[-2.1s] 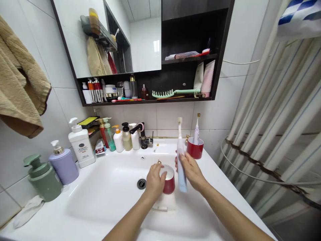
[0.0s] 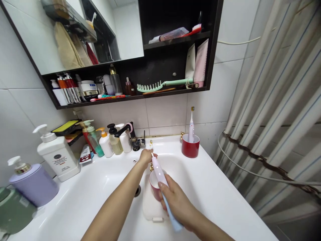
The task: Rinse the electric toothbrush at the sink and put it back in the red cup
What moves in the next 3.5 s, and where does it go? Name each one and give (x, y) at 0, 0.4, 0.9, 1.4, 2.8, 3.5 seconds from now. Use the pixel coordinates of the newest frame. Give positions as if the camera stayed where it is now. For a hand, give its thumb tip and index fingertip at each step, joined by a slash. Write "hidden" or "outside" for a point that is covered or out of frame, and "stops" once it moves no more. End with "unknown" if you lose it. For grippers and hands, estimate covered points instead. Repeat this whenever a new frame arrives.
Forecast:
pink and blue electric toothbrush: (165, 189) (162, 189) (163, 188) (158, 208) (157, 195) (160, 171)
red cup with gold ornament: (156, 187) (156, 187) (156, 187) (156, 187) (156, 187) (163, 192)
white toothbrush head: (153, 146) (153, 146) (150, 148) (138, 155) (146, 146) (159, 143)
left hand: (153, 150)/(153, 151) (158, 149)/(157, 148) (149, 153)/(148, 152) (143, 160)/(141, 164) (146, 158)/(149, 161) (156, 191)/(160, 189)
right hand: (160, 186)/(156, 184) (157, 187)/(155, 185) (159, 189)/(156, 185) (153, 197)/(151, 201) (154, 182)/(153, 189) (157, 168)/(156, 171)

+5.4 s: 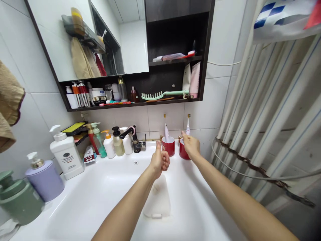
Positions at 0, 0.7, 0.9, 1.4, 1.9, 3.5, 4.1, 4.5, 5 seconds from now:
cartoon-print electric toothbrush: (188, 131) (173, 159) (155, 173) (151, 178) (153, 182) (156, 180) (159, 178) (152, 191) (152, 191)
red cup with gold ornament: (184, 150) (177, 178) (163, 187) (158, 179) stops
white toothbrush head: (156, 149) (156, 149) (156, 149) (156, 149) (156, 149) (156, 149) (156, 147) (137, 155) (138, 153)
white toothbrush head: (189, 119) (167, 135) (148, 145) (135, 145) (138, 154) hidden (149, 149) stops
left hand: (156, 141)/(166, 159) (172, 159)/(167, 154) (155, 157)/(155, 156) (145, 157)/(145, 157) (143, 159)/(144, 160) unknown
right hand: (181, 132)/(181, 142) (183, 169)/(178, 165) (169, 177)/(164, 174) (160, 173)/(159, 170) (154, 189)/(155, 192) (155, 188)/(153, 187) (158, 182)/(155, 182) (152, 190)/(154, 199) (151, 188)/(154, 198)

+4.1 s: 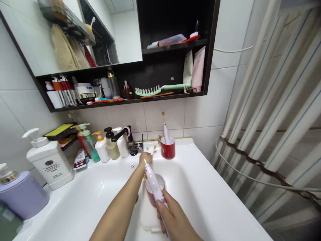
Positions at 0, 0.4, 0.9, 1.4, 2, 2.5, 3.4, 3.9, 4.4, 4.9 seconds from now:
cartoon-print electric toothbrush: (157, 193) (149, 209) (150, 210) (151, 208) (153, 208) (152, 205) (152, 169) (157, 174) (192, 142) (191, 137)
red cup with gold ornament: (155, 188) (155, 188) (155, 188) (155, 188) (155, 188) (155, 188) (155, 198) (162, 201) (195, 162) (190, 152)
white toothbrush head: (153, 150) (131, 161) (132, 159) (133, 159) (136, 162) (136, 159) (152, 131) (155, 149) (192, 119) (191, 118)
left hand: (152, 156)/(150, 156) (134, 166)/(133, 168) (135, 166)/(135, 166) (138, 166)/(138, 166) (142, 169)/(142, 169) (143, 167)/(143, 169) (146, 182)/(147, 177) (156, 202)/(160, 204) (192, 161)/(195, 162) (169, 151)/(169, 150)
right hand: (155, 198)/(153, 196) (148, 210)/(151, 220) (147, 209)/(150, 220) (149, 210)/(150, 218) (150, 206)/(150, 214) (148, 207)/(150, 212) (149, 166)/(148, 165) (155, 174)/(155, 180) (190, 142)/(189, 144) (192, 135)/(190, 134)

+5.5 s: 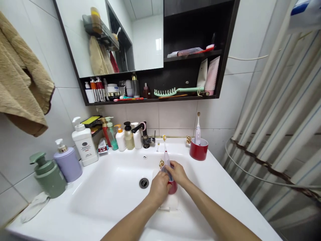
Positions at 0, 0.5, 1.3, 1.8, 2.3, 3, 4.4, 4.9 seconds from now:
pink and blue electric toothbrush: (168, 168) (176, 181) (167, 185) (167, 187) (167, 182) (169, 180) (168, 188) (167, 185)
red cup with gold ornament: (172, 185) (170, 174) stops
white toothbrush head: (165, 142) (158, 147) (149, 150) (147, 150) (154, 148) (162, 146) stops
left hand: (168, 184)/(171, 185) (162, 155)/(164, 156) (155, 155)/(155, 157) (152, 155)/(153, 155) unknown
right hand: (166, 164)/(165, 165) (169, 173)/(167, 172) (164, 180)/(163, 185) (165, 181)/(164, 185) (166, 177)/(163, 176) (169, 177)/(165, 176) (164, 176)/(164, 183) (165, 173)/(163, 179)

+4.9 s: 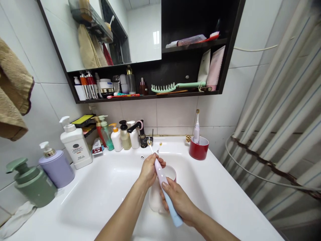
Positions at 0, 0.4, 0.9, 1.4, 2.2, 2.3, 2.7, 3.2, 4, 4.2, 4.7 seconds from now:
pink and blue electric toothbrush: (166, 190) (167, 163) (173, 152) (176, 131) stops
cartoon-print electric toothbrush: (197, 133) (197, 133) (197, 133) (197, 133) (197, 133) (197, 133) (197, 133) (191, 159) (151, 162) (164, 178) (161, 184)
red cup with gold ornament: (170, 177) (169, 186) (173, 167) (177, 145) stops
red cup with gold ornament: (199, 148) (199, 148) (199, 148) (199, 148) (199, 148) (199, 148) (198, 149) (184, 175) (167, 176) stops
white toothbrush head: (198, 115) (198, 115) (198, 115) (198, 115) (198, 115) (198, 115) (198, 115) (202, 132) (129, 131) (149, 141) (145, 152)
white toothbrush head: (150, 147) (170, 130) (172, 127) (175, 114) (172, 114) stops
left hand: (156, 153)/(158, 156) (164, 182)/(167, 176) (170, 167)/(175, 166) (177, 145)/(179, 143) (168, 125)/(178, 139) (164, 125)/(178, 147) (166, 151)/(174, 169) (181, 158)/(179, 150) (147, 150)/(143, 148) (157, 156)/(156, 157) (150, 157)/(151, 159)
right hand: (164, 178)/(161, 185) (164, 156)/(163, 158) (172, 150)/(170, 149) unknown

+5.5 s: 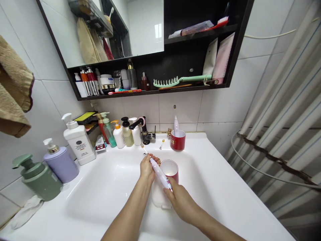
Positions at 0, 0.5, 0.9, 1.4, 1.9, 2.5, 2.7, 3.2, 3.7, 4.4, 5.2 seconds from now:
cartoon-print electric toothbrush: (162, 180) (167, 181) (176, 170) (183, 157) (178, 175) (161, 180) (164, 182) (166, 181) (167, 182) (167, 181) (170, 164)
red cup with gold ornament: (171, 171) (171, 171) (171, 171) (171, 171) (171, 171) (171, 171) (171, 171) (171, 171) (171, 171) (171, 171) (173, 180)
white toothbrush head: (144, 149) (145, 152) (157, 145) (157, 143) stops
white toothbrush head: (162, 143) (162, 143) (162, 143) (162, 143) (148, 144) (144, 145) (145, 145) (146, 146) (149, 147) (150, 144) (167, 132)
left hand: (150, 154)/(151, 156) (148, 155)/(150, 157) (155, 147)/(156, 149) (162, 143)/(159, 144) (152, 147)/(152, 149) (149, 149)/(149, 151) (150, 149)/(151, 153) (152, 150)/(154, 154) (155, 151)/(156, 157) (156, 148)/(157, 155) (168, 178)/(172, 173)
right hand: (165, 187)/(162, 186) (167, 190)/(166, 193) (170, 184)/(167, 184) (172, 180)/(169, 180) (170, 184)/(167, 184) (165, 189)/(163, 188) (165, 189)/(163, 187) (165, 191)/(162, 186) (166, 190)/(163, 184) (165, 187)/(164, 191) (168, 155)/(167, 156)

